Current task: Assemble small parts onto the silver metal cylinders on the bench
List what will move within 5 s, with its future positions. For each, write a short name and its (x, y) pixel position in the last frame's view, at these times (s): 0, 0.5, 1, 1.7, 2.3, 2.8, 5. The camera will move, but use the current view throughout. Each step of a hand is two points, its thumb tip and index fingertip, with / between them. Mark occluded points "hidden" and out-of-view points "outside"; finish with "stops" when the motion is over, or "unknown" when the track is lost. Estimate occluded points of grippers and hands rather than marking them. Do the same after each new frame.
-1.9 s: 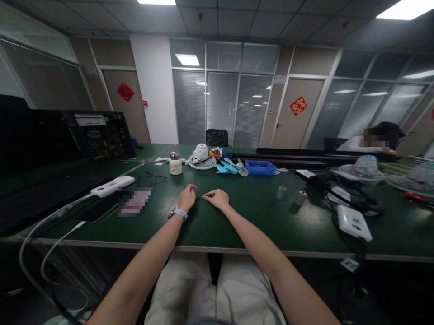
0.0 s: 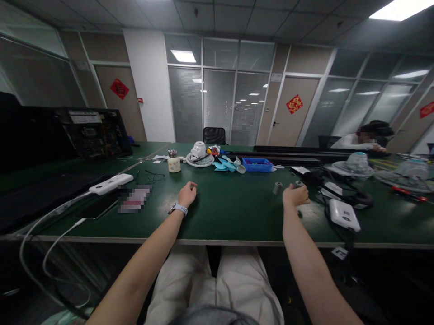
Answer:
silver metal cylinder: (298, 185) (206, 190) (208, 191) (206, 192) (206, 192) (207, 191) (283, 189)
silver metal cylinder: (277, 188) (277, 188) (277, 188) (278, 187) (297, 189) stops
left hand: (194, 188)/(196, 187) (204, 184)/(205, 183) (202, 183)/(202, 183) (202, 188)/(200, 188) (202, 188)/(201, 188) (199, 187)/(197, 188) (189, 188)/(193, 192)
right hand: (289, 185)/(297, 185) (200, 193)/(201, 187) (201, 196)/(204, 189) (269, 189)/(282, 183) (289, 191)/(304, 184) (203, 197)/(208, 187) (228, 181)/(229, 181)

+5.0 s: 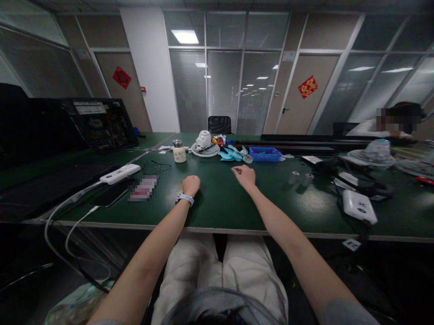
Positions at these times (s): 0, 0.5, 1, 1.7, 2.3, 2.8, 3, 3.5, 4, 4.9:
silver metal cylinder: (307, 181) hidden hidden hidden (282, 164) (217, 177) (219, 177) (221, 177) (223, 177) (226, 178)
left hand: (195, 177)/(199, 181) (196, 178)/(200, 181) (196, 178)/(200, 181) (196, 178)/(200, 182) (198, 178)/(202, 183) (211, 173)/(213, 172) (214, 174)/(215, 172) (219, 173)/(219, 173) (207, 177)/(206, 177) (198, 173)/(200, 179)
right hand: (234, 170)/(235, 170) (301, 171)/(303, 170) (298, 170)/(299, 170) (304, 174)/(318, 170) (274, 164)/(279, 161) (211, 180)/(213, 176) (211, 181)/(213, 176) (213, 181)/(216, 176) (216, 181)/(220, 176) (219, 183)/(224, 175)

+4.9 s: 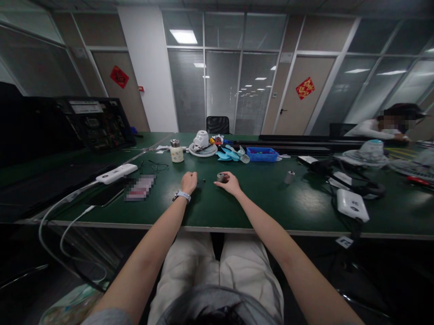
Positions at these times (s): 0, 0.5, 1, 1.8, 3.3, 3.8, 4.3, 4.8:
silver metal cylinder: (222, 178) (223, 178) (225, 177) (287, 172) (294, 183) stops
small dark screw: (204, 181) (204, 181) (204, 181) (204, 181) (210, 185) (292, 173) (292, 173) hidden
left hand: (195, 173)/(197, 179) (196, 174)/(198, 181) (197, 175)/(199, 182) (198, 175)/(199, 182) (202, 177)/(202, 172) stops
right hand: (215, 183)/(221, 175) (216, 181)/(221, 175) (225, 176)/(223, 172) (284, 174)/(299, 166) (212, 184)/(213, 183) (296, 172)/(297, 172) (298, 176)/(298, 176) (294, 174)/(301, 173)

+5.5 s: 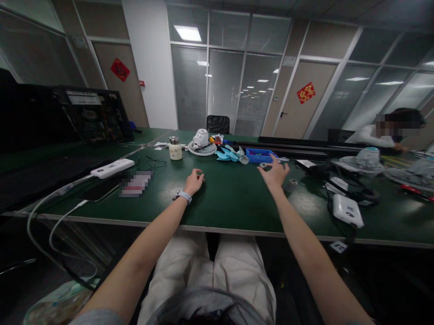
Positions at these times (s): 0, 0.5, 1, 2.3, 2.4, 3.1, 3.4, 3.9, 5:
silver metal cylinder: (265, 167) (215, 173) (222, 174) (227, 176) (227, 176) (240, 170) (275, 173) hidden (279, 179)
left hand: (203, 175)/(202, 172) (211, 173)/(212, 170) unknown
right hand: (259, 167)/(269, 157) (209, 177)/(212, 165) (215, 178)/(221, 167) (227, 170)/(227, 170) (226, 171)/(226, 171) (235, 173)/(239, 167) (271, 174)/(277, 170) (274, 175)/(284, 166) (285, 168)/(285, 169)

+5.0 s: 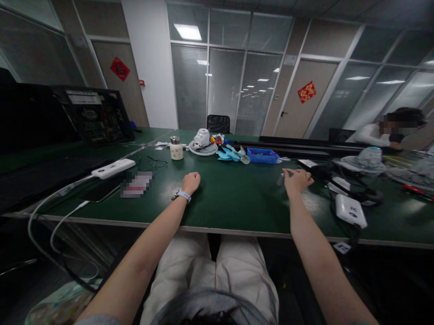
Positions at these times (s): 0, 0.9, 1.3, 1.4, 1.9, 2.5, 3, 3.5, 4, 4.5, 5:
silver metal cylinder: hidden hidden (299, 182) (291, 171) (214, 176) (223, 177) (225, 177) (225, 177) (225, 176) (226, 174) (226, 173)
left hand: (197, 176)/(201, 181) (197, 176)/(201, 182) (198, 177)/(201, 183) (198, 176)/(201, 182) (211, 173)/(211, 172) unknown
right hand: (288, 168)/(288, 170) (285, 177)/(294, 173) (290, 179)/(296, 178) (280, 171)/(287, 167) (207, 180)/(210, 170) (215, 182)/(222, 176) (219, 177)/(222, 175) (229, 170)/(225, 173) (228, 171)/(226, 171) (226, 172)/(225, 171) (222, 177)/(224, 168)

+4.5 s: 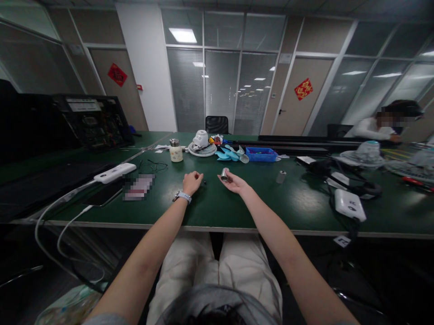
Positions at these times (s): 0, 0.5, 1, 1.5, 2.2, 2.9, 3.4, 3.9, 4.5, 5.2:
silver metal cylinder: (281, 177) (281, 177) (281, 177) (281, 177) (281, 177) (281, 177) (281, 177) (281, 177) (251, 177) (220, 177)
silver metal cylinder: (224, 173) (225, 173) (279, 175) (291, 183) stops
left hand: (202, 174)/(202, 179) (204, 176)/(201, 180) (200, 171)/(199, 175) (194, 173)/(192, 170) (192, 174)/(196, 176) (193, 175)/(197, 177) (193, 175)/(197, 177) (194, 176)/(197, 177) (195, 175)/(198, 177) (216, 176)/(217, 173)
right hand: (225, 171)/(224, 171) (221, 176)/(223, 168) (274, 178)/(278, 169) (285, 184)/(295, 176) (209, 180)/(210, 181) (292, 176)/(291, 174) (290, 179)/(290, 176) (292, 180)/(295, 172) (274, 175)/(282, 166) (214, 182)/(219, 169)

